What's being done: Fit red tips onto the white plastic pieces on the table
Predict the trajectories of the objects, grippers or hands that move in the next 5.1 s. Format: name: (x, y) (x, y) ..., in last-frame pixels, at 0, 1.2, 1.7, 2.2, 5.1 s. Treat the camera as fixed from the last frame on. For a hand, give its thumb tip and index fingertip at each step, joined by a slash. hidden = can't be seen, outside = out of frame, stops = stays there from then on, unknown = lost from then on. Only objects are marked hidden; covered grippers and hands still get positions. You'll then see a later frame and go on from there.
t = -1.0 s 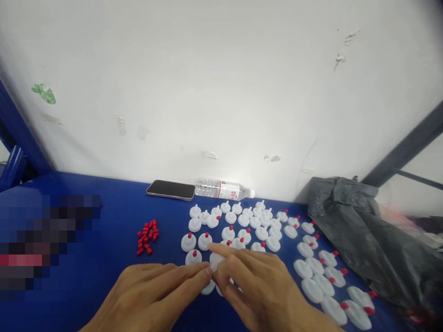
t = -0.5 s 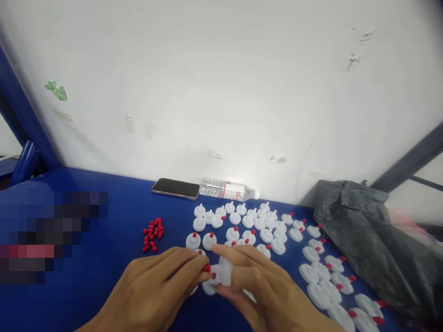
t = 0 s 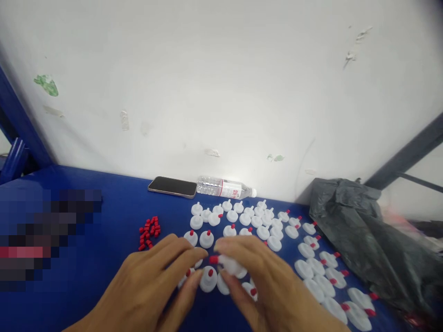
white plastic piece: (230, 265) (272, 271) stops
small red tip: (214, 260) (278, 265) stops
white plastic piece: (304, 269) (303, 268) (294, 240) (234, 265) hidden
left hand: (190, 267)/(208, 262) (146, 231)/(155, 236) (171, 224)/(184, 227) unknown
right hand: (232, 268)/(217, 253) (303, 261)/(299, 259) (298, 246)/(287, 237) (235, 277)/(225, 249) (266, 229)/(262, 231)

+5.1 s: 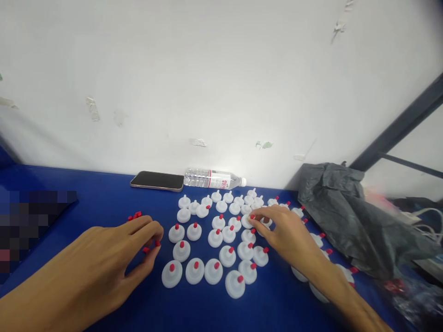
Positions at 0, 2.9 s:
white plastic piece: (248, 220) (209, 242)
small red tip: (158, 243) (208, 246)
left hand: (149, 240)/(156, 248) (158, 245)/(178, 243)
right hand: (254, 217)/(250, 220) (228, 260)/(206, 245)

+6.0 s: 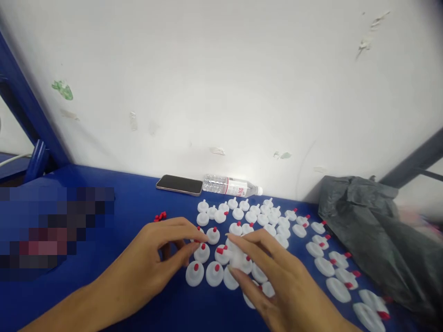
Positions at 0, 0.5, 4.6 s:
white plastic piece: (236, 253) (225, 259) hidden
left hand: (199, 241)/(207, 246) (213, 255)/(214, 262) (173, 237)/(184, 237)
right hand: (237, 267)/(224, 237) (232, 283)/(220, 256) (290, 226)/(284, 224)

